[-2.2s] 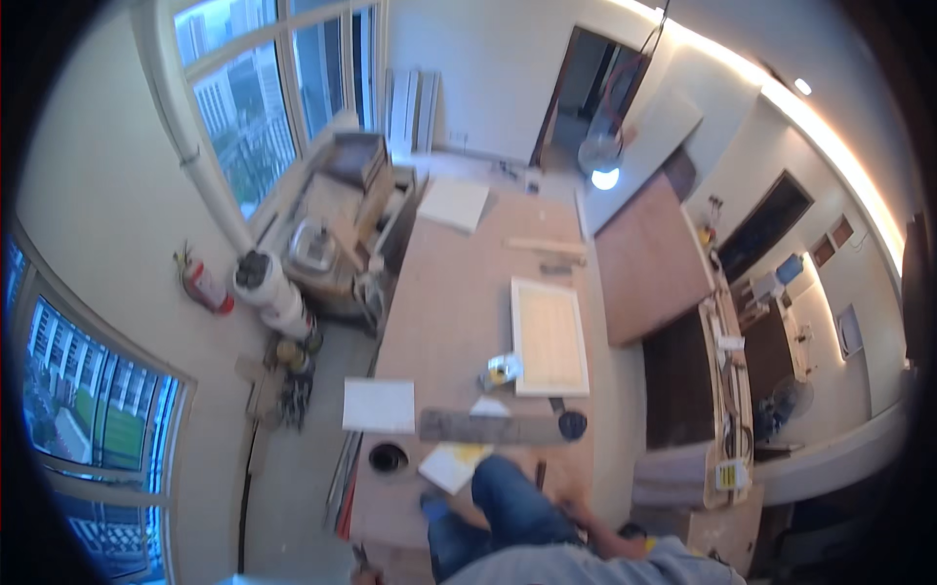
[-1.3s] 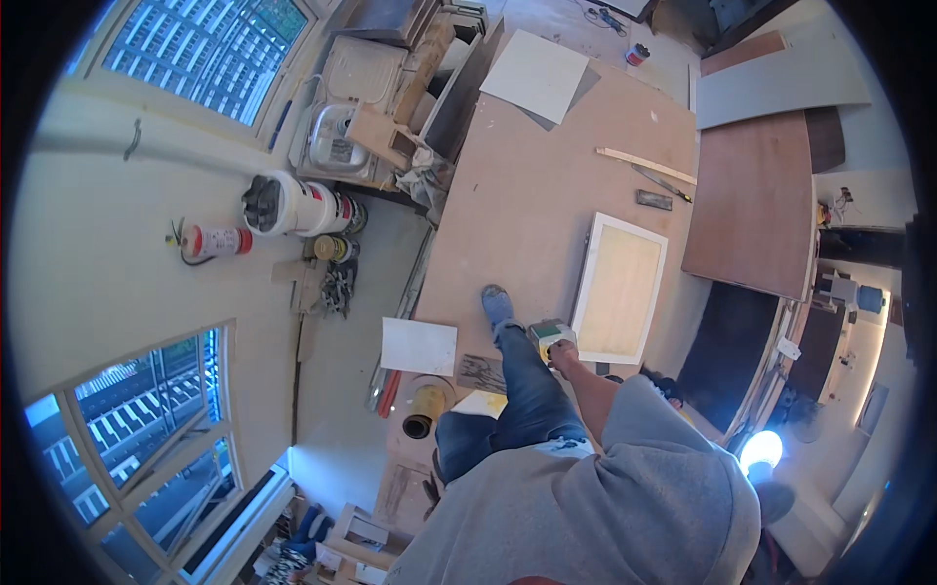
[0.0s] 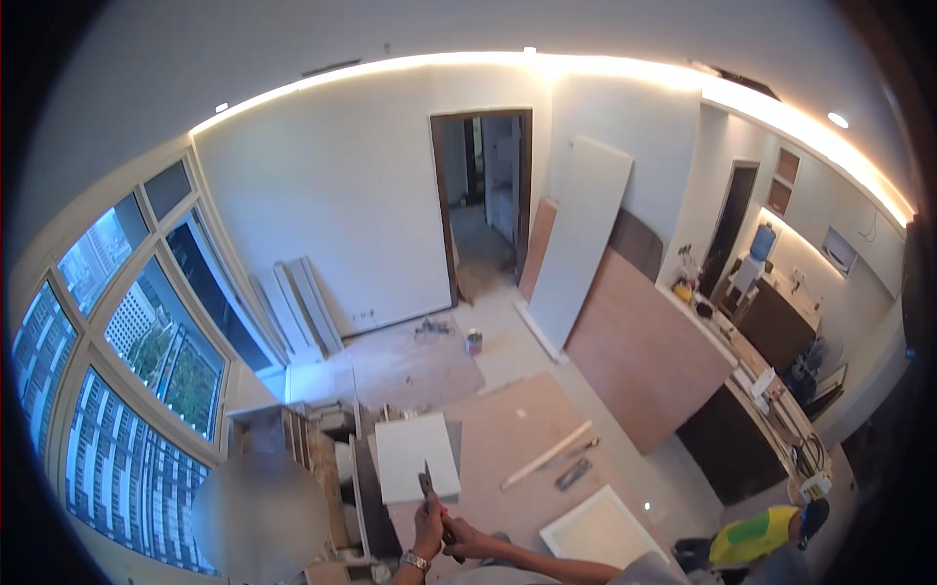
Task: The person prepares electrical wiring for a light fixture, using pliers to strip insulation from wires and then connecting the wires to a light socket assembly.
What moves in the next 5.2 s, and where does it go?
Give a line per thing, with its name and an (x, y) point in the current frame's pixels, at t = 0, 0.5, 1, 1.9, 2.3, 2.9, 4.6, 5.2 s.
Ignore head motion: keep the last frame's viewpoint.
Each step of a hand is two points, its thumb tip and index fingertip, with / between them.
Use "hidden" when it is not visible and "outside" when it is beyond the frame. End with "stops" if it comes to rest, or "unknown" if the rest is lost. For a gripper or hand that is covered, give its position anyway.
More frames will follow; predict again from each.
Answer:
needle-nose pliers with yellow and black handles: (427, 488) (458, 448) (416, 382) (408, 449) (415, 450) (406, 385) (395, 280) (457, 184)
combination pliers with red and gray handles: (451, 541) (528, 440) (605, 124) (586, 18) (591, 19) (462, 184) (499, 266) (527, 252)
looped bundle of electrical wires: hidden outside outside outside outside (423, 28) (480, 100) (497, 95)
left hand: (433, 497)/(443, 512) (461, 449)/(468, 461) (418, 395)/(431, 405) (410, 458)/(424, 466) (416, 457)/(430, 467) (405, 398)/(415, 407) (393, 307)/(411, 302) (452, 216)/(444, 205)
right hand: (442, 550)/(435, 530) (521, 464)/(522, 451) (588, 178)/(586, 134) outside outside/(563, 17) (465, 193)/(449, 219) (481, 302)/(477, 309) (501, 309)/(507, 305)

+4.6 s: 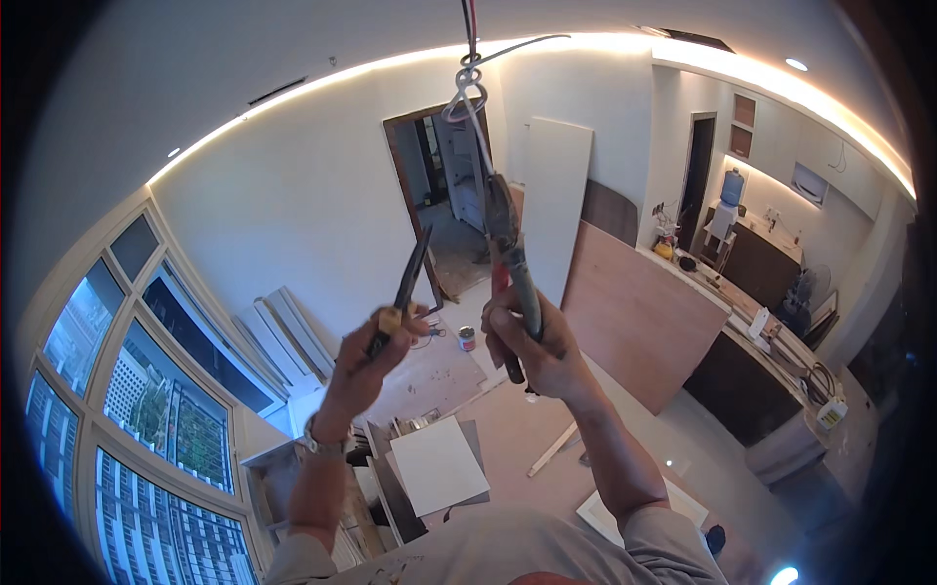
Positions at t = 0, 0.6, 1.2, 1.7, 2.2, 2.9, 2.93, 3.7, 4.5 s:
needle-nose pliers with yellow and black handles: (398, 304) (456, 191) (468, 184) (467, 182) (467, 186) (483, 199) (484, 199) (509, 199) (449, 176)
combination pliers with red and gray handles: (511, 271) (535, 250) (538, 242) (532, 230) (539, 225) (539, 230) (539, 230) (542, 183) (552, 353)
looped bundle of electrical wires: (468, 97) (487, 89) (486, 82) (487, 81) (482, 84) (488, 83) (489, 83) (498, 81) (447, 76)
left hand: (403, 333)/(419, 323) (458, 228)/(443, 216) (477, 221)/(454, 231) (479, 213)/(459, 235) (476, 221)/(460, 234) (488, 233)/(474, 248) (489, 234)/(472, 250) (513, 231)/(501, 256) (459, 207)/(426, 202)
right hand: (501, 312)/(495, 318) (520, 314)/(524, 308) (508, 289)/(535, 246) (506, 277)/(535, 236) (514, 267)/(539, 242) (518, 272)/(542, 252) (518, 272)/(542, 250) (526, 236)/(541, 201) (537, 380)/(533, 358)

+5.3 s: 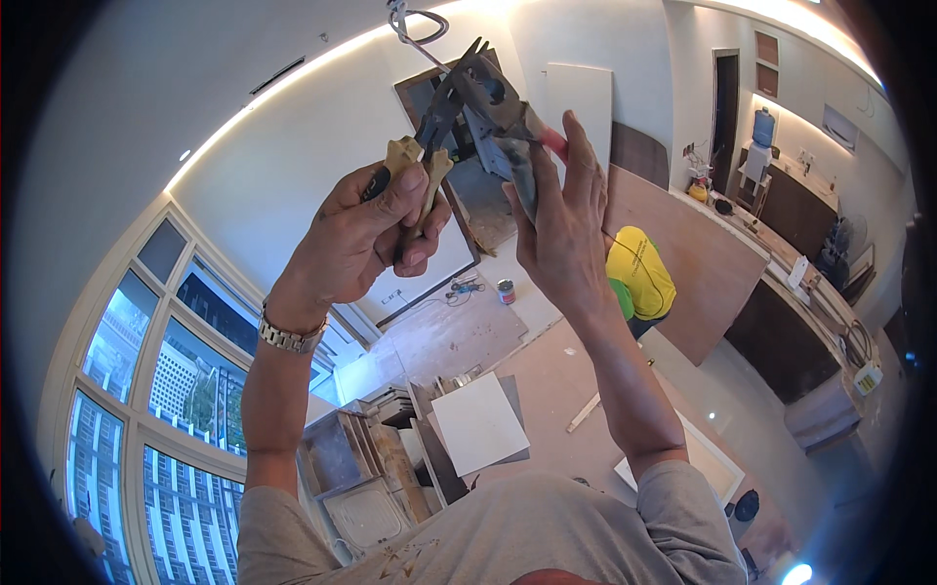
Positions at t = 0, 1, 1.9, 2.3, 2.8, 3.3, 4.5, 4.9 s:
needle-nose pliers with yellow and black handles: (429, 139) (422, 125) (394, 148) (414, 161) (382, 221) (356, 169) (285, 1) outside
combination pliers with red and gray handles: (514, 124) (563, 223) (581, 246) (600, 248) (606, 266) (597, 270) (614, 255) (635, 231)
looped bundle of electrical wires: (417, 26) (429, 23) (372, 41) (378, 32) (371, 24) stops
left hand: (404, 162)/(405, 211) (356, 147)/(384, 225) (414, 180)/(391, 182) (423, 204)/(440, 201) (401, 252)/(414, 240) (347, 204)/(381, 217) outside/(317, 14) outside
right hand: (523, 192)/(532, 142) (546, 265)/(566, 227) (561, 283)/(560, 259) (577, 286)/(577, 258) (587, 299)/(586, 280) (578, 307)/(576, 289) (593, 299)/(593, 277) (613, 279)/(612, 260)

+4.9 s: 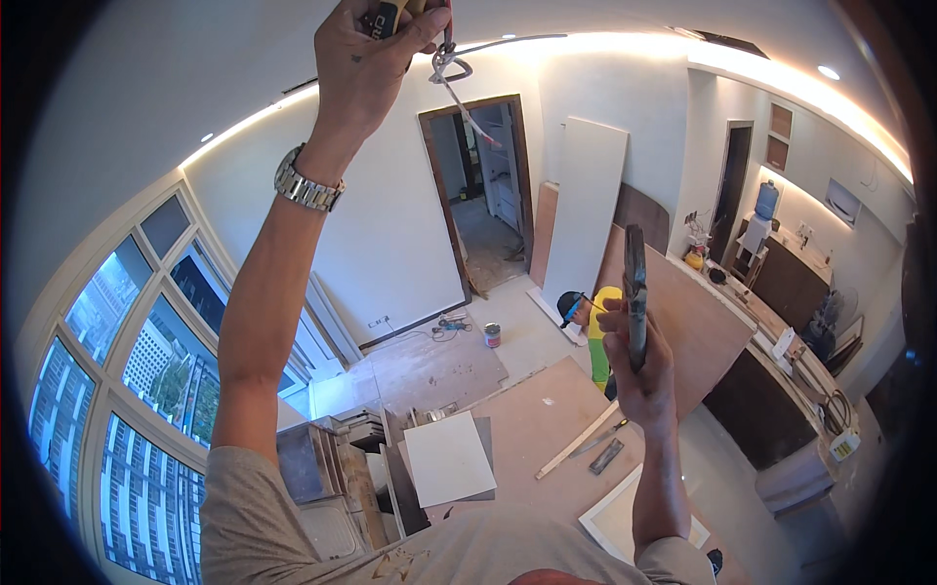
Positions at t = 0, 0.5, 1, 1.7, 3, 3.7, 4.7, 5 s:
needle-nose pliers with yellow and black handles: (388, 15) (397, 10) (385, 9) (376, 6) (375, 16) (349, 22) (363, 48) (364, 52)
combination pliers with red and gray handles: (635, 295) (582, 151) (555, 99) (505, 28) (520, 38) (502, 37) (559, 42) (535, 68)
looped bundle of electrical wires: (449, 67) (459, 74) (435, 79) (440, 78) (454, 85) (440, 90) (418, 95) (417, 96)
left hand: (444, 15)/(419, 15) (445, 9)/outside (436, 16)/outside (429, 13)/outside (423, 6)/outside (398, 4)/outside (397, 9)/(376, 3) (398, 9)/(376, 3)
right hand: (609, 336)/(611, 319) (570, 206)/(567, 212) (545, 144)/(573, 180) (516, 76)/(577, 100) (526, 90)/(547, 91) (503, 84)/(551, 100) (533, 72)/(569, 85) (487, 51)/(502, 81)

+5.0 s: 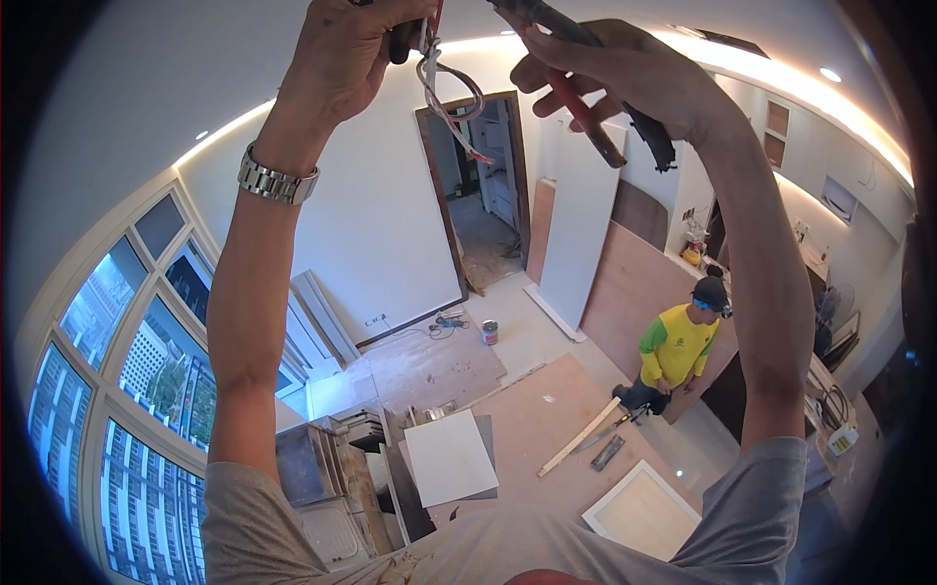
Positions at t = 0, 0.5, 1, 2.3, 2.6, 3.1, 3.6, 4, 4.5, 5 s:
needle-nose pliers with yellow and black handles: (400, 35) (421, 42) (417, 50) (484, 287) (509, 223) (482, 131) (480, 110) (476, 103) (500, 128) (499, 146)
combination pliers with red and gray handles: (578, 66) (572, 148) (552, 212) (580, 460) (592, 481) (603, 491) (604, 491) (602, 493) (606, 409) (599, 235)
looped bundle of electrical wires: (448, 88) (458, 89) (446, 92) (456, 79) (456, 79) (456, 79) (456, 79) (451, 74) (474, 82) (479, 85)
left hand: outside (466, 2)/outside outside (498, 329)/(496, 314) (532, 271)/(520, 233) (513, 179)/(484, 140) (508, 150)/(487, 116) (503, 134)/(480, 114) (516, 157)/(506, 152) (517, 180)/(517, 175)
right hand: (537, 45)/(539, 77) (575, 119)/(586, 165) (569, 182)/(570, 232) (568, 462)/(572, 462) (580, 484)/(583, 483) (592, 493)/(595, 490) (595, 493)/(598, 490) (591, 493)/(594, 492) (589, 419)/(595, 419) (590, 264)/(599, 240)

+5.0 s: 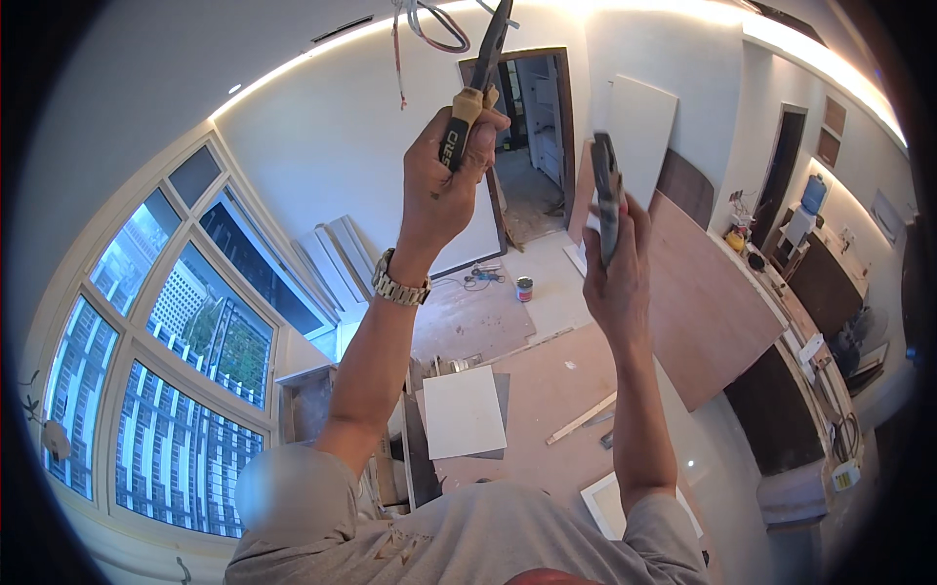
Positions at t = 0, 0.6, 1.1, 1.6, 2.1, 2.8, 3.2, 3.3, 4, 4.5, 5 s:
needle-nose pliers with yellow and black handles: (476, 91) (491, 95) (481, 92) (476, 82) (486, 79) (481, 76) (474, 77) (473, 76) (472, 74) (471, 78) (463, 76)
combination pliers with red and gray handles: (606, 197) (571, 80) (563, 90) (558, 89) (551, 63) (542, 53) (539, 50) (542, 53) (529, 50) stops
looped bundle of electrical wires: (430, 25) (450, 22) (445, 29) (444, 26) (456, 19) (448, 23) stops
left hand: (494, 128)/(501, 123) (501, 135)/(515, 136) (497, 135)/(507, 120) (490, 119)/(495, 111) (486, 112)/(493, 109) (488, 124)/(496, 99) (479, 124)/(491, 111) (478, 122)/(492, 112) (471, 129)/(477, 123) (471, 134)/(475, 126) (461, 132)/(467, 120)
right hand: (594, 230)/(606, 203) (582, 129)/(588, 90) (562, 132)/(580, 109) (568, 141)/(574, 111) (551, 102)/(569, 74) (550, 102)/(551, 66) (549, 104)/(551, 66) (550, 104)/(553, 66) (544, 101)/(553, 58) (545, 109)/(541, 61) (543, 112)/(535, 69)

